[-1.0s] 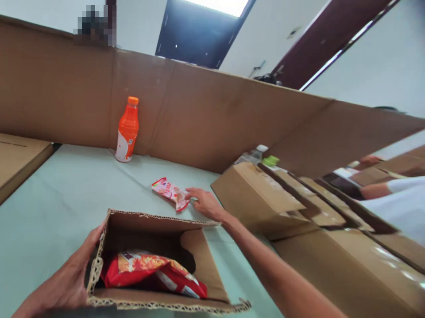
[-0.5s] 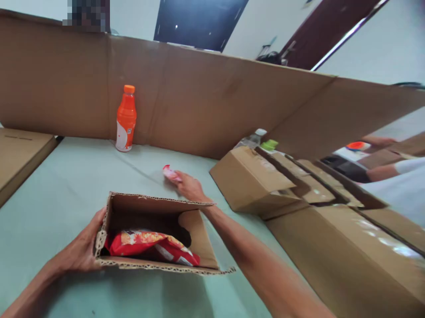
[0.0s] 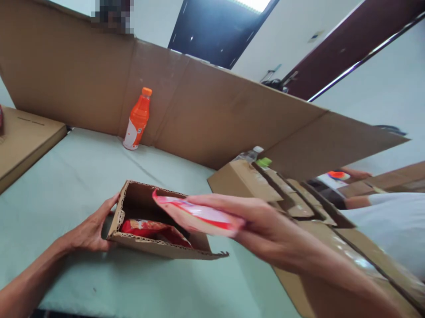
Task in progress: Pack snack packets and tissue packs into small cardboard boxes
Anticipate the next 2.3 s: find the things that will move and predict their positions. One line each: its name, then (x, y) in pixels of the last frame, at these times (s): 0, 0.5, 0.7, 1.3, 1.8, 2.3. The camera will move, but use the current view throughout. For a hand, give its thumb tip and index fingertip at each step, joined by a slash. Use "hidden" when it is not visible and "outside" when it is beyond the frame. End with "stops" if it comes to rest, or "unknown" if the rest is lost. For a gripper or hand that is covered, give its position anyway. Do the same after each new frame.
small cardboard box: (163, 223) (161, 220) (160, 222) (161, 221) (167, 233) (158, 226)
small pink snack packet: (198, 216) (146, 212) (152, 212) (152, 212) hidden hidden
left hand: (118, 241)/(123, 193) (117, 240)/(124, 194) (117, 237)/(123, 193) (124, 238)/(123, 203) (123, 222)/(122, 197) (122, 218)/(132, 209)
right hand: (202, 221)/(176, 205) (173, 218)/(169, 227) (180, 209)/(171, 216) (187, 189)/(183, 193) (207, 202)/(185, 208) (187, 243)/(175, 212)

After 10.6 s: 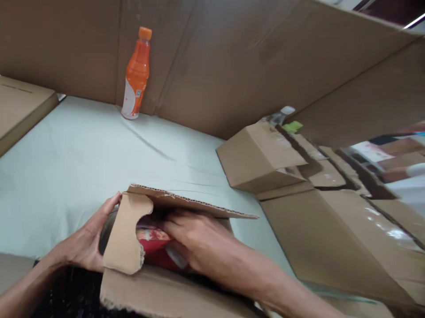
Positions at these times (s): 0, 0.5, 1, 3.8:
small cardboard box: (169, 256) (170, 246) (136, 204) (3, 72)
red snack bag with food picture: (158, 247) (174, 191) (185, 151) (126, 128)
small cardboard box: (259, 157) (259, 157) (259, 157) (212, 186)
left hand: (122, 270)/(117, 191) (131, 274)/(130, 194) (92, 232)/(75, 171) unknown

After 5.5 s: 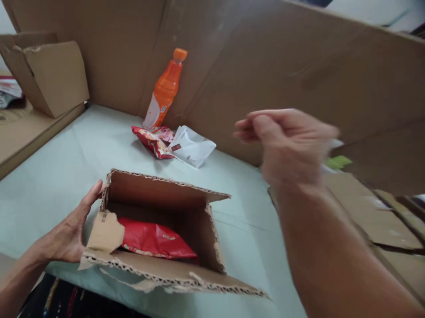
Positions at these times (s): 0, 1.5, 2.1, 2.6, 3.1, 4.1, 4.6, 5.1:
small cardboard box: (163, 231) (71, 165) outside hidden hidden hidden outside outside
small cardboard box: outside outside outside outside (380, 311) (203, 262) (204, 262) (186, 239)
purple tissue pack: hidden hidden hidden hidden hidden (189, 247) (334, 229) (209, 139)
left hand: (103, 254)/(97, 184) (34, 204)/(26, 155) outside unknown
right hand: (245, 121)/(238, 125) (172, 199)/(167, 197) (172, 196)/(165, 194) (203, 193)/(201, 185) unknown

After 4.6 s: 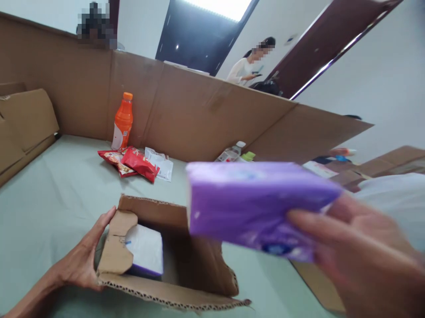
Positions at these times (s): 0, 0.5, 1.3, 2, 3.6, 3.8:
small cardboard box: (169, 256) (160, 241) (148, 236) (143, 224) (86, 131) (86, 131)
purple tissue pack: (256, 208) (172, 153) (164, 157) stops
purple tissue pack: (145, 251) (145, 251) (139, 243) (141, 143) stops
small cardboard box: (258, 190) (258, 190) (258, 190) (258, 190) hidden (238, 198)
left hand: (112, 284)/(108, 208) (109, 277)/(100, 214) (116, 274)/(102, 211) (97, 276)/(88, 212) unknown
right hand: (264, 205)/(252, 174) (172, 158)/(178, 144) (160, 257)/(131, 231) (154, 162)/(145, 159) unknown

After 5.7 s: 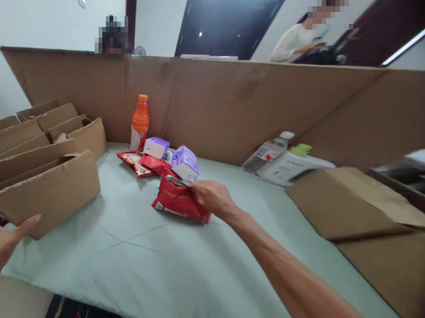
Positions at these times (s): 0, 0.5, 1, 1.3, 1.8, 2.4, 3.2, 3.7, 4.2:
red snack bag bunched with white pouches: (181, 198) (183, 184) stops
small cardboard box: (388, 274) (388, 274) outside outside outside outside (203, 310) (94, 172) (102, 147)
bunch of orange and white snack packets: hidden hidden hidden (353, 304) outside (191, 298) (313, 198) (219, 198) (218, 196)
right hand: (197, 188)/(187, 191) (360, 218)/(369, 198) outside outside outside/(216, 288) (222, 305)/(199, 278) (357, 198)/(342, 198) (259, 200)/(253, 196) (239, 211)/(239, 207)

